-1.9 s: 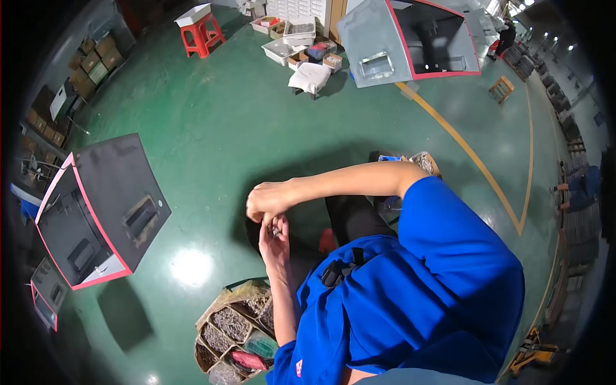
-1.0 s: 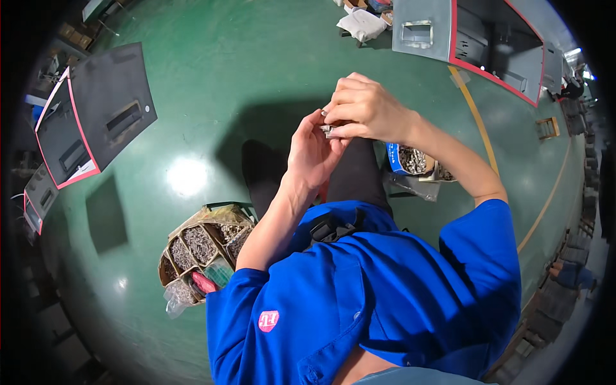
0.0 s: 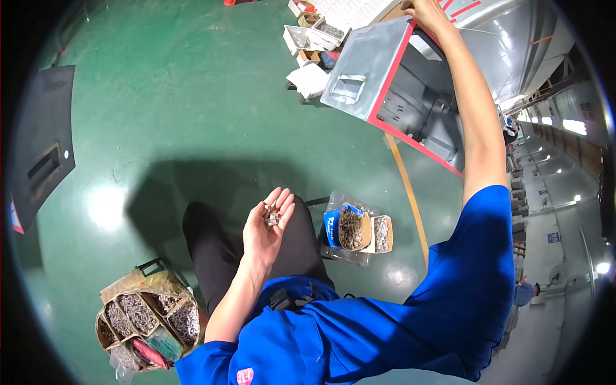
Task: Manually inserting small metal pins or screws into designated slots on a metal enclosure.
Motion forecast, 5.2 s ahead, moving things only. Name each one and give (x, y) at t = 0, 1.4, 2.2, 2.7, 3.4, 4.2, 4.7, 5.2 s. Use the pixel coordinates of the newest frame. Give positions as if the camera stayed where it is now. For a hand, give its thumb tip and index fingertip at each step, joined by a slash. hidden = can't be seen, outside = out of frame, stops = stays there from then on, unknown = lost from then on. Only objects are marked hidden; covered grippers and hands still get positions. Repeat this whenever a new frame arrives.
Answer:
gray metal enclosure with red rim: (399, 91) (399, 91) (379, 84) (359, 84) (348, 105) (325, 91) (302, 83) (276, 83)
handful of small metal pins: (271, 215) (315, 119) (297, 131) (293, 155) hidden hidden hidden hidden
left hand: (262, 201)/(279, 189) (299, 108)/(315, 94) (284, 121)/(302, 103) (279, 142)/(301, 129) (369, 227)/(375, 206) (331, 234)/(352, 209) (293, 244)/(301, 229) (267, 247)/(277, 234)
right hand: (409, 14)/(408, 10) (323, 96)/(323, 87) outside outside (358, 46)/(365, 38) (331, 138)/(350, 94) (282, 219)/(295, 172) (303, 196)/(331, 150)

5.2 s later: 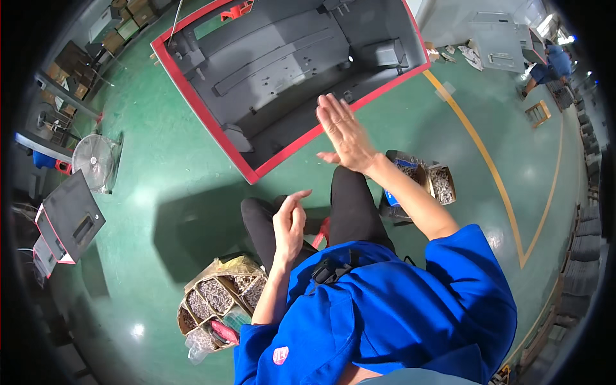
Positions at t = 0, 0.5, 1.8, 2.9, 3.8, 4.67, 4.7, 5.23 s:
gray metal enclosure with red rim: (287, 75) (306, 70) (249, 101) (334, 79) (260, 101) (235, 114) (229, 113) (204, 122)
left hand: (300, 206)/(308, 194) (243, 186)/(251, 172) (235, 179)/(216, 152) (294, 189)/(279, 165) (182, 235)/(168, 220) (209, 215)/(210, 213) (205, 217)/(206, 215) (194, 217)/(194, 213)
right hand: (318, 155)/(321, 108) (382, 103)/(402, 72) (391, 102)/(389, 89) (317, 194)/(309, 158) (372, 163)/(371, 148) (413, 190)/(414, 184) (411, 191)/(413, 183) (401, 188)/(407, 177)

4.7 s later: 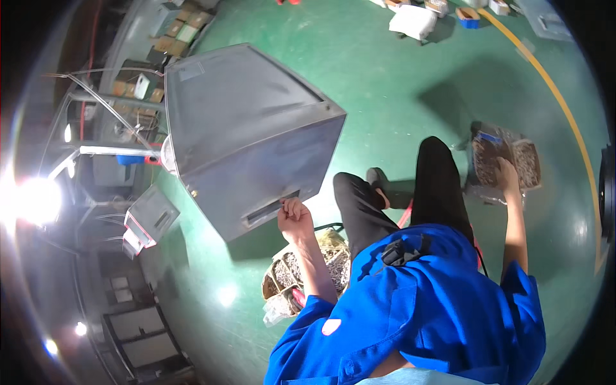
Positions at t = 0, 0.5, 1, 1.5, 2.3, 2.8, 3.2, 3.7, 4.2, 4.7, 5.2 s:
gray metal enclosure with red rim: (250, 138) (211, 165) (254, 139) (171, 207) stops
left hand: (280, 204)/(280, 203) (270, 204)/(269, 201) (284, 197)/(284, 194) (357, 193)/(358, 192) (380, 199)/(384, 197) (385, 201)/(387, 200) (387, 200)/(390, 200) (390, 198)/(395, 202) (415, 191)/(428, 193) (415, 176)/(433, 175) (407, 185)/(421, 178)
right hand: (497, 169)/(499, 159) (486, 164)/(492, 152) (481, 166)/(487, 158) (480, 165)/(485, 158) (481, 160)/(488, 158) (489, 152)/(487, 160) (497, 151)/(491, 160) (497, 154)/(494, 161) (486, 149)/(485, 166) (399, 199)/(408, 194) (402, 205)/(406, 201)

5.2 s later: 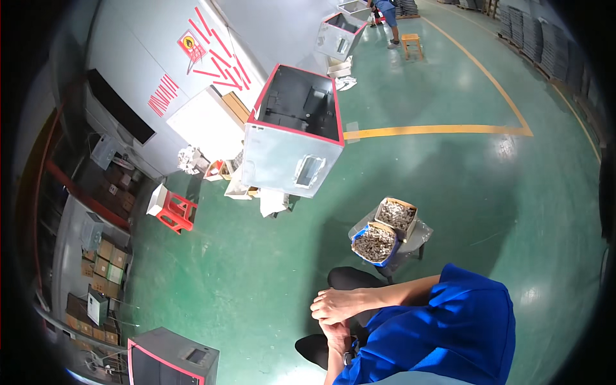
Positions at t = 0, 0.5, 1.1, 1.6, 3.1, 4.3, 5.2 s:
gray metal enclosure with red rim: (294, 130) (294, 130) (294, 130) (294, 130) (294, 130) (241, 202) (243, 213)
left hand: (321, 308)/(327, 297) (326, 313)/(332, 308) (331, 313)/(336, 308) (334, 312)/(340, 314) (332, 311)/(339, 313) (326, 297)/(332, 302) (329, 298)/(334, 304)
right hand: (326, 320)/(326, 316) (334, 321)/(334, 319) (332, 318)/(331, 315) (334, 317)/(333, 312) (325, 311)/(326, 304) (292, 194)/(296, 188) (322, 147)/(327, 146)

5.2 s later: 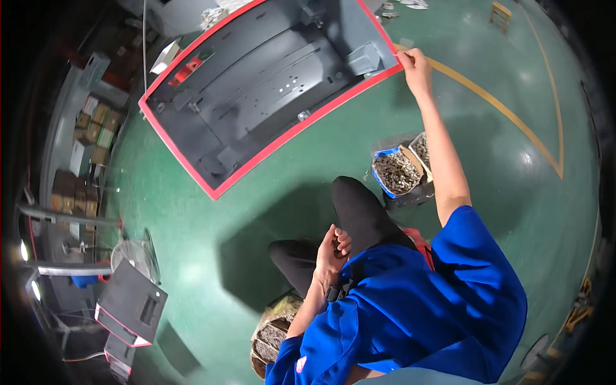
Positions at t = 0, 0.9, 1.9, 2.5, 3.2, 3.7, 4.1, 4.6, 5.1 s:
gray metal enclosure with red rim: (269, 91) (293, 95) (274, 146) (250, 137) (258, 160) (247, 212) (231, 270) stops
left hand: (332, 226)/(336, 235) (339, 227)/(345, 232) (289, 222)/(295, 219) (265, 236)/(269, 234) (279, 238)/(284, 238) (307, 229)/(316, 230) (316, 231)/(326, 234) (299, 235)/(304, 247) (333, 254)/(330, 261)
right hand: (398, 52)/(403, 55) (404, 121)/(410, 122) (322, 244)/(326, 236) (330, 237)/(331, 233) (327, 256)/(325, 250) (325, 258)/(325, 252) (326, 257)/(325, 249) (358, 207)/(361, 200) (384, 190)/(390, 179)

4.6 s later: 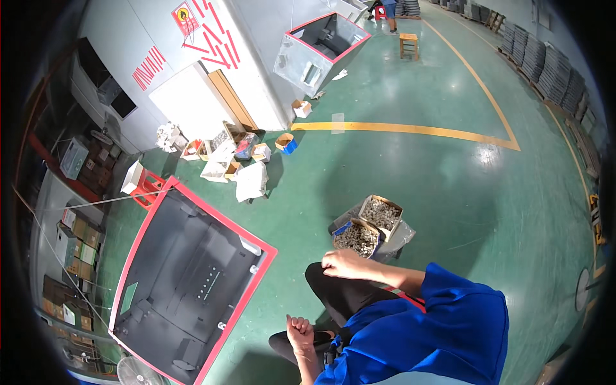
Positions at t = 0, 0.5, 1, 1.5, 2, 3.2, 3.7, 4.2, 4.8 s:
left hand: (287, 316)/(294, 325) (329, 326)/(329, 334) (332, 325)/(331, 331) stops
right hand: (328, 273)/(329, 266) (352, 252)/(354, 241) (354, 250)/(357, 239) (354, 251)/(356, 241) (356, 244)/(357, 237) (353, 242)/(358, 241) (355, 243)/(357, 242) (352, 250)/(355, 240) (354, 250)/(358, 245)

